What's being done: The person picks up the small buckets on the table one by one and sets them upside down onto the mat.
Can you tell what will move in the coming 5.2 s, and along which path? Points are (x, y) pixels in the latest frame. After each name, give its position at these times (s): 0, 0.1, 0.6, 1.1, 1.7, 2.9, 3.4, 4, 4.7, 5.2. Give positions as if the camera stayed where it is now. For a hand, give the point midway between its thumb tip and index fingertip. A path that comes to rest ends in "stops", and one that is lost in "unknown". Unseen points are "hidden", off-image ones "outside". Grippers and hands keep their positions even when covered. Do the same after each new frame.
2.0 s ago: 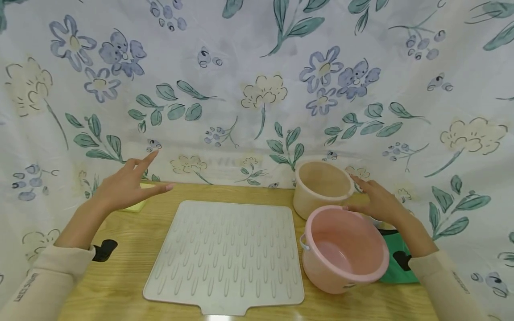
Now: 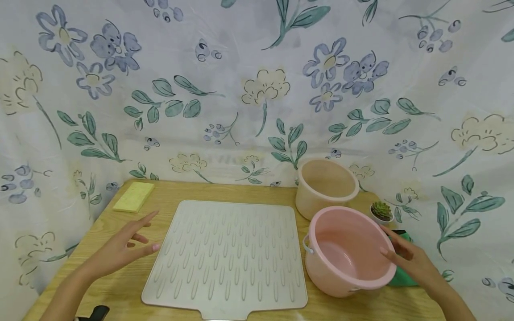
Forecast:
pink plastic bucket: (349, 251) (349, 251) (349, 251) (349, 251) (348, 251) (346, 243) (338, 237) (328, 231) (315, 228) (308, 226)
left hand: (152, 228) (152, 231) (155, 251) (157, 259) (158, 264) stops
right hand: (377, 235) (377, 236) (378, 239) (380, 239) (381, 245) (381, 247) (375, 244) (363, 238) (351, 236) (343, 235)

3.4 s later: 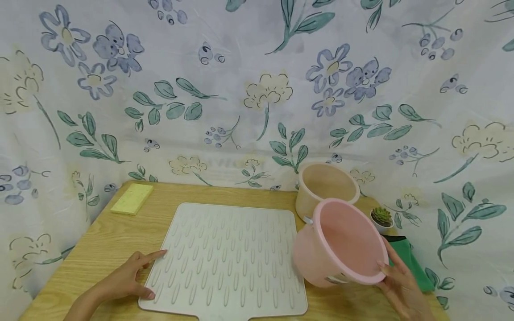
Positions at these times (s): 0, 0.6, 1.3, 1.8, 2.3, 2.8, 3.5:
pink plastic bucket: (341, 243) (330, 238) (317, 235) (310, 233) (302, 232) (293, 232) (284, 231)
left hand: (156, 271) (156, 272) (157, 270) (156, 269) (159, 263) (173, 255) (194, 238)
right hand: (376, 250) (364, 245) (352, 242) (345, 241) (336, 238) (326, 237) (317, 238)

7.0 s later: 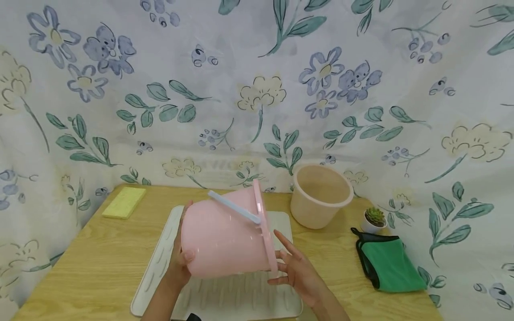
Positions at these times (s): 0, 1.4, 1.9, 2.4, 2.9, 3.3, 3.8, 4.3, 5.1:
pink plastic bucket: (229, 234) (198, 238) (182, 237) (173, 243) (170, 244) (180, 242) (185, 240) stops
left hand: (190, 225) (181, 250) (167, 247) (159, 251) (159, 252) (182, 247) (190, 233) (193, 226) (199, 219)
right hand: (272, 241) (314, 228) (325, 224) (334, 224) (339, 221) (338, 223) (336, 221) (334, 215) (340, 199)

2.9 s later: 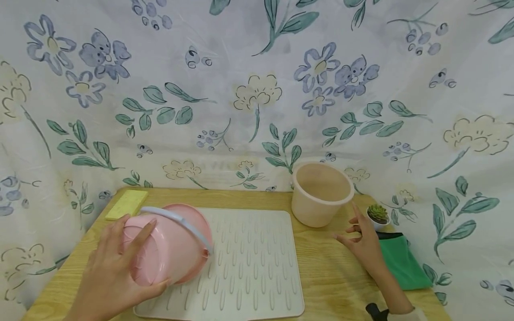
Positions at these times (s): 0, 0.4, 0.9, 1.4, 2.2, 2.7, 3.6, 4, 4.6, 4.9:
pink plastic bucket: (169, 245) (179, 243) (183, 241) stops
left hand: (157, 253) (180, 248) (189, 234) (192, 227) (197, 220) stops
right hand: (339, 219) (338, 221) (336, 219) (334, 212) (340, 196) (347, 189) (347, 189) (343, 188) (350, 191) (352, 194)

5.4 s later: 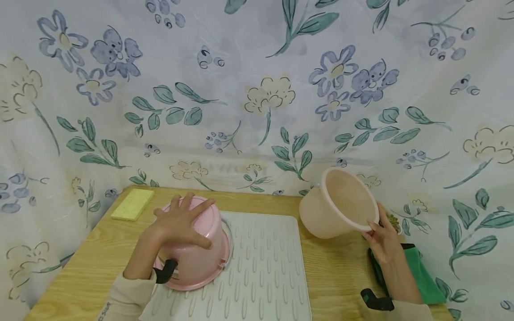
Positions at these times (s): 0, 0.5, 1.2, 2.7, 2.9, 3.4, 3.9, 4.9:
beige plastic bucket: (338, 204) (337, 212) (337, 226) (320, 244) (317, 247) (310, 250) (296, 252) (277, 252)
left hand: (207, 222) (207, 222) (208, 222) (235, 252) (237, 257) (237, 240) (241, 234) (228, 239)
right hand: (367, 210) (372, 224) (373, 242) (356, 258) (353, 260) (346, 262) (335, 259) (313, 259)

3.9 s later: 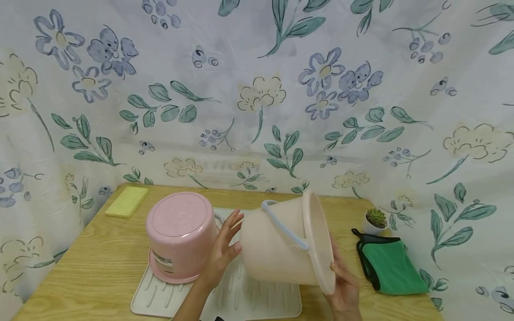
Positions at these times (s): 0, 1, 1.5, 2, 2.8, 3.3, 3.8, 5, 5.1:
beige plastic bucket: (288, 243) (269, 242) (267, 244) (270, 240) (258, 233) (258, 241) (258, 242) (266, 236) (266, 236)
left hand: (235, 226) (222, 229) (226, 239) (226, 233) (239, 236) (246, 241) (251, 242) (269, 211) (269, 210)
right hand: (324, 247) (303, 248) unknown

